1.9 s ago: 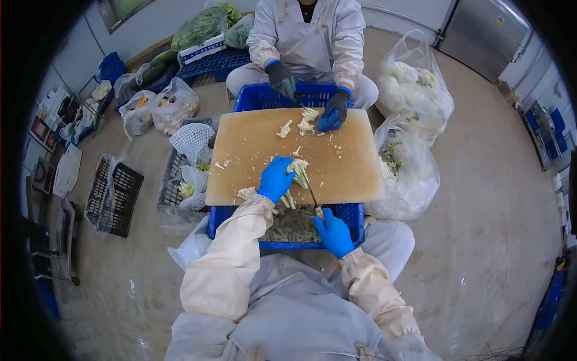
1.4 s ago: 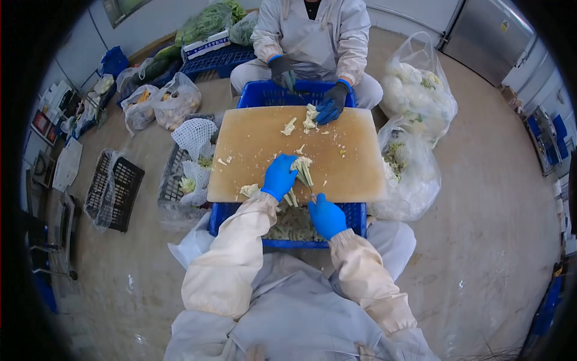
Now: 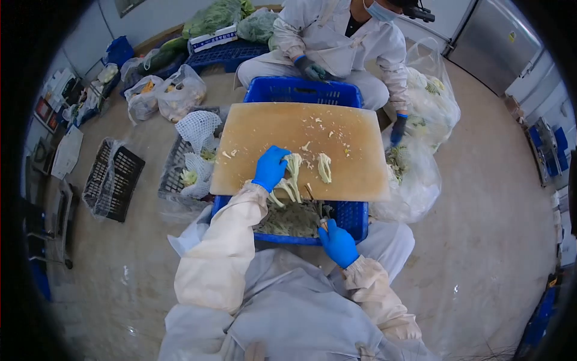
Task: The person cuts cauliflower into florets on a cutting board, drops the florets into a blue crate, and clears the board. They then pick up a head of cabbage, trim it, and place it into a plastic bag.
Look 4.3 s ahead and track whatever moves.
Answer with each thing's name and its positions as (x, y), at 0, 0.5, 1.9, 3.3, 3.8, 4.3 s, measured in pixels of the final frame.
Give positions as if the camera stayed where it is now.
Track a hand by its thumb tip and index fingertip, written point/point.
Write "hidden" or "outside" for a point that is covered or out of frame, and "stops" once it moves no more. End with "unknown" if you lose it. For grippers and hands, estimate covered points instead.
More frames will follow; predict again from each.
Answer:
curved knife with wooden handle: (320, 215) (317, 203) (316, 201) (317, 213) (324, 224) (343, 203)
cauliflower branch with long stems: (293, 168) (293, 170) (309, 167) (309, 167) (309, 167) (327, 167)
long-stemmed cauliflower floret: (288, 189) (288, 189) (285, 185) (298, 178) (300, 176) hidden
left hand: (286, 161)/(288, 153) (285, 166)/(289, 157) (269, 170)/(280, 155) (297, 172)/(298, 167) (295, 167)/(301, 161) (327, 162)/(333, 156)
right hand: (320, 228)/(328, 227) (317, 213)/(323, 211) (314, 214)/(323, 213) (316, 223)/(325, 221) (324, 235)/(333, 235) (342, 216)/(349, 216)

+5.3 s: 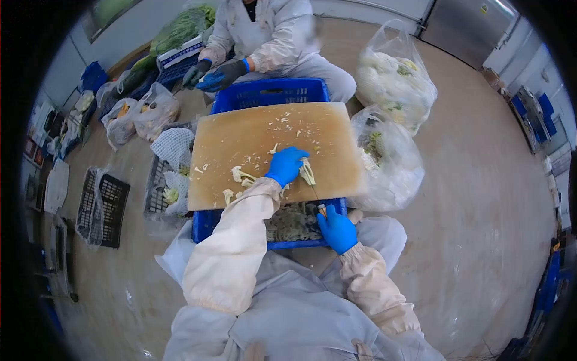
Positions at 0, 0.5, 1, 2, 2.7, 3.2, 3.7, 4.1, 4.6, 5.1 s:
curved knife with wooden handle: (320, 205) (330, 222) (329, 199) (325, 225) (384, 198) (416, 196) (412, 216) (416, 226) (412, 228) (426, 220)
whole cauliflower head: hidden hidden hidden hidden hidden hidden hidden hidden (375, 170) (407, 161)
white foam net wrap: hidden hidden hidden hidden hidden hidden hidden hidden (376, 172) (409, 156)
large clear plastic bag of cauliflowers: (388, 162) (388, 162) (388, 162) (388, 162) (388, 162) (388, 162) (389, 163) (385, 168) (397, 170) (402, 170)
cauliflower branch with long stems: (303, 169) (303, 169) (284, 174) hidden hidden hidden hidden hidden hidden hidden
left hand: (301, 162)/(306, 155) (301, 163)/(307, 155) (226, 173)/(220, 165) (266, 171)/(265, 163) (255, 207)/(254, 200) (363, 199)/(366, 190) (375, 170)/(372, 171) (376, 181)/(372, 174) (384, 192)/(381, 188) (405, 149)/(405, 138)
right hand: (320, 215)/(328, 214) (329, 235)/(339, 232) (325, 207)/(332, 205) (326, 237)/(333, 229) (376, 208)/(376, 205) (404, 191)/(410, 198) (404, 214)/(406, 213) (407, 222)/(410, 221) (405, 223)/(406, 223) (420, 212)/(421, 213)

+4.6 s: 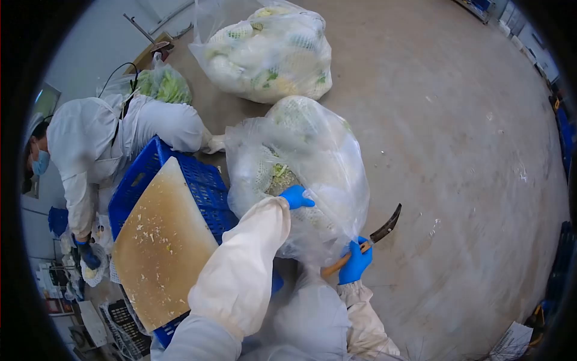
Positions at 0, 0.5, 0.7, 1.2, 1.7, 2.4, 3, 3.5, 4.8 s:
curved knife with wooden handle: (368, 244) (382, 230) (370, 226) (214, 347) (125, 312) (129, 307) (125, 302) (122, 313) (92, 291)
whole cauliflower head: (285, 182) (271, 191) (215, 185) (96, 322) (134, 306) (129, 320) (108, 310) (123, 316) (124, 328)
white foam net wrap: (288, 184) (270, 182) (208, 179) (87, 320) (122, 292) (114, 309) (111, 308) (117, 304) (124, 322)
large clear plastic bag of cauliflowers: (302, 176) (298, 181) (291, 185) (271, 185) stops
left hand: (313, 205)/(308, 198) (250, 180)/(243, 156) (177, 174)/(170, 148) (62, 301)/(59, 281) (107, 287)/(113, 283) (133, 329)/(117, 316) (117, 317)/(110, 312) (151, 337)/(143, 332) (122, 320)/(109, 314)
right hand: (353, 242)/(356, 240) (365, 226)/(368, 225) (354, 223)/(359, 225) (199, 344)/(205, 343) (134, 324)/(130, 315) (132, 315)/(133, 308) (127, 307)/(127, 302) (131, 320)/(126, 313) (100, 301)/(98, 292)

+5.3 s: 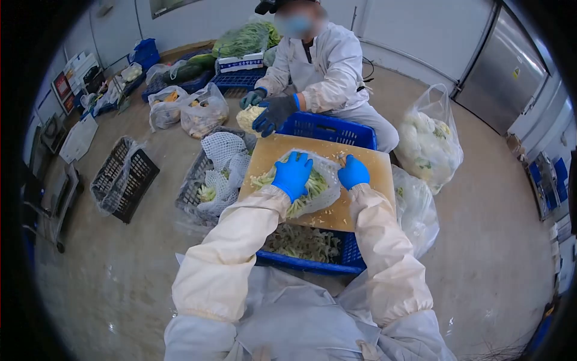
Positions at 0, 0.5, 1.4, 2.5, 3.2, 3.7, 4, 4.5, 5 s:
curved knife with wooden handle: (346, 161) (346, 171) (227, 120) (224, 167) (225, 181) (177, 151) (159, 119) (180, 147) (176, 155)
whole cauliflower head: (296, 185) (295, 183) (163, 174) (153, 179) (168, 175) (181, 165) (178, 176) (174, 174) (172, 173)
white foam net wrap: (321, 182) (322, 177) (202, 154) (205, 189) (182, 197) stops
left hand: (304, 192)/(311, 162) (287, 174)/(298, 161) (156, 188)/(161, 176) (141, 196)/(145, 183) (165, 182)/(152, 169) (182, 177)/(168, 154) (176, 178)/(157, 159) (173, 179)/(157, 159) (175, 179)/(162, 157)
right hand: (343, 169)/(347, 163) (343, 180)/(346, 173) (229, 127)/(231, 121) (217, 179)/(226, 169) (223, 192)/(226, 183) (187, 163)/(184, 152) (150, 134)/(159, 134) (176, 158)/(179, 151) (177, 167)/(178, 156)

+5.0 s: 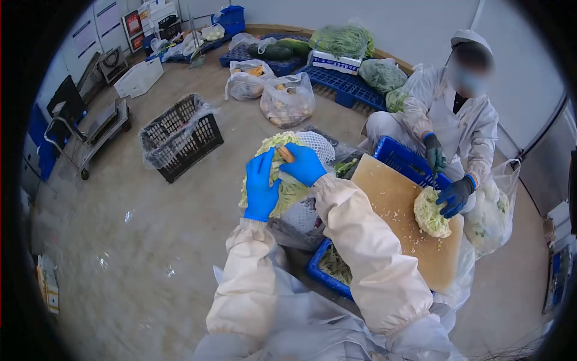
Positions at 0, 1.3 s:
curved knife with wooden handle: (284, 152) (309, 139)
right hand: (281, 166)/(285, 153) (306, 144)/(315, 137)

